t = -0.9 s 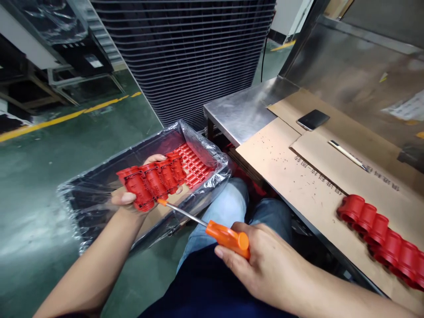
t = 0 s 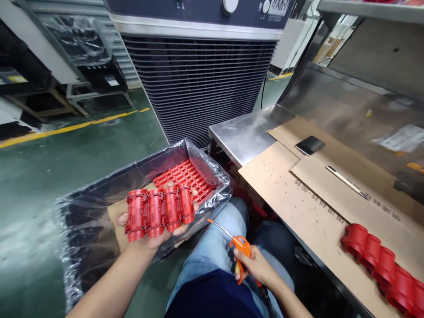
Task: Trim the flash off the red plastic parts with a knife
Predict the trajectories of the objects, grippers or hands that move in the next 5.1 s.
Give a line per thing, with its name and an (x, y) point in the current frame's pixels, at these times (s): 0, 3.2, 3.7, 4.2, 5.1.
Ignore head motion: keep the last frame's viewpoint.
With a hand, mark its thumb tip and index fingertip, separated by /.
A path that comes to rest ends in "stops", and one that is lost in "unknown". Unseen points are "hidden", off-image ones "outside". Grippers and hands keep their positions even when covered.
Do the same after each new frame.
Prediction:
orange air blow gun: (240, 247) (232, 241) (234, 241) (270, 264) (320, 287)
bunch of four red plastic parts: (160, 211) hidden (182, 198) stops
bunch of four red plastic parts: (374, 256) (374, 256) (374, 256) (374, 256) (328, 230)
right hand: (233, 246)/(235, 260) (227, 245)/(234, 270) (227, 242)/(232, 263) (266, 281)/(270, 266) (343, 259)/(369, 232)

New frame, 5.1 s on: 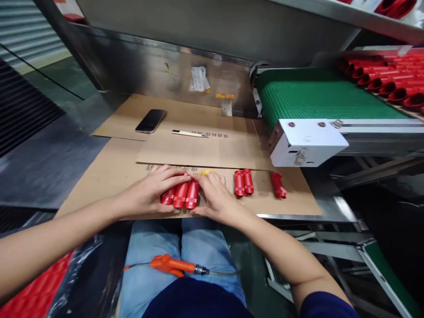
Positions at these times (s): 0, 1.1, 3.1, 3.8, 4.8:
orange air blow gun: (166, 264) (173, 270) (98, 275) outside (167, 265)
bunch of four red plastic parts: (180, 193) (159, 191) hidden outside outside
left hand: (180, 205)/(193, 178) (183, 195)/(154, 179) unknown
right hand: (193, 208)/(190, 176) (183, 269)/(178, 253) (52, 317)/(91, 307) outside (139, 292)/(165, 287)

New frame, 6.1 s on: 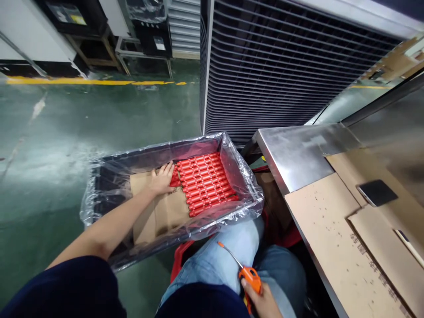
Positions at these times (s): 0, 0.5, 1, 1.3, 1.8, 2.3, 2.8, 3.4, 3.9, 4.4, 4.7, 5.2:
orange air blow gun: (250, 279) (241, 274) (250, 277) (250, 277) (250, 277) (250, 277) (250, 277) (252, 287) outside outside outside outside
bunch of three red plastic parts: outside outside outside outside (379, 298) (348, 265) (351, 263) (297, 263) (251, 220) (251, 228) (246, 229) (249, 222)
right hand: (241, 278)/(246, 297) (244, 284)/(252, 278) outside outside outside (354, 303)/(396, 285) outside outside outside outside outside outside

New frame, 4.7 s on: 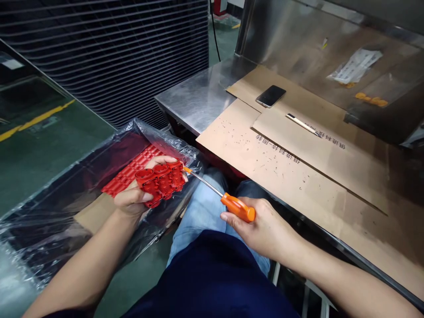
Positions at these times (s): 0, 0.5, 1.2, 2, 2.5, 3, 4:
orange air blow gun: (236, 207) (225, 218) (233, 221) outside outside outside outside
bunch of three red plastic parts: (161, 182) (154, 176) (153, 175) (217, 194) (254, 205) (238, 199) (206, 179)
knife with a pale wooden handle: (303, 125) (303, 125) (303, 125) (303, 125) (303, 125) (303, 125) (306, 109)
left hand: (143, 200)/(165, 162) (139, 190)/(156, 152) (136, 182)/(155, 149) unknown
right hand: (223, 212)/(240, 223) (216, 225)/(230, 234) (219, 228)/(232, 237) outside unknown

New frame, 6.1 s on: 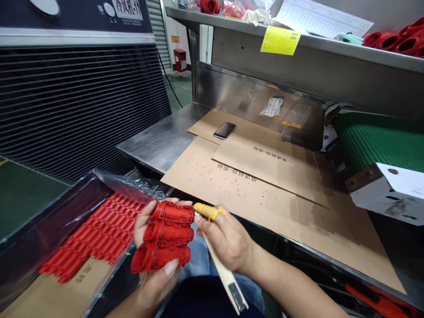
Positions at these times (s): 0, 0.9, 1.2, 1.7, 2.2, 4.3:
knife with a pale wooden handle: (223, 269) (236, 243) (234, 252) (234, 255) (235, 263) (239, 262)
left hand: (173, 259)/(151, 205) (152, 251)/(159, 198) (149, 255)/(152, 205) unknown
right hand: (206, 225)/(197, 214) (206, 230)/(204, 219) (204, 234)/(201, 222) (205, 237)/(200, 223) (206, 242)/(203, 229) (206, 245)/(203, 233)

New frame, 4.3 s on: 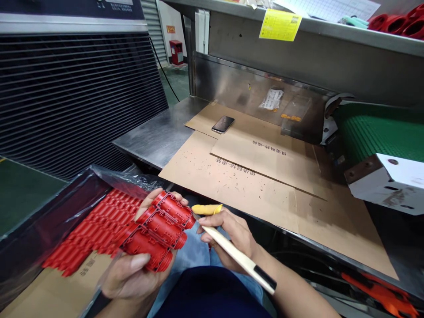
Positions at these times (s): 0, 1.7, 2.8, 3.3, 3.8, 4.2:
bunch of three red plastic parts: (157, 231) hidden (168, 226) (166, 230) (164, 233) (167, 230)
knife with a pale wooden handle: (235, 254) (246, 265) (239, 285) (254, 254) (248, 272) (242, 281)
right hand: (203, 238)/(200, 227) (212, 242)/(206, 227) (205, 239)/(199, 242) (227, 277)/(217, 265) (210, 245)/(203, 234) (206, 245)/(196, 234)

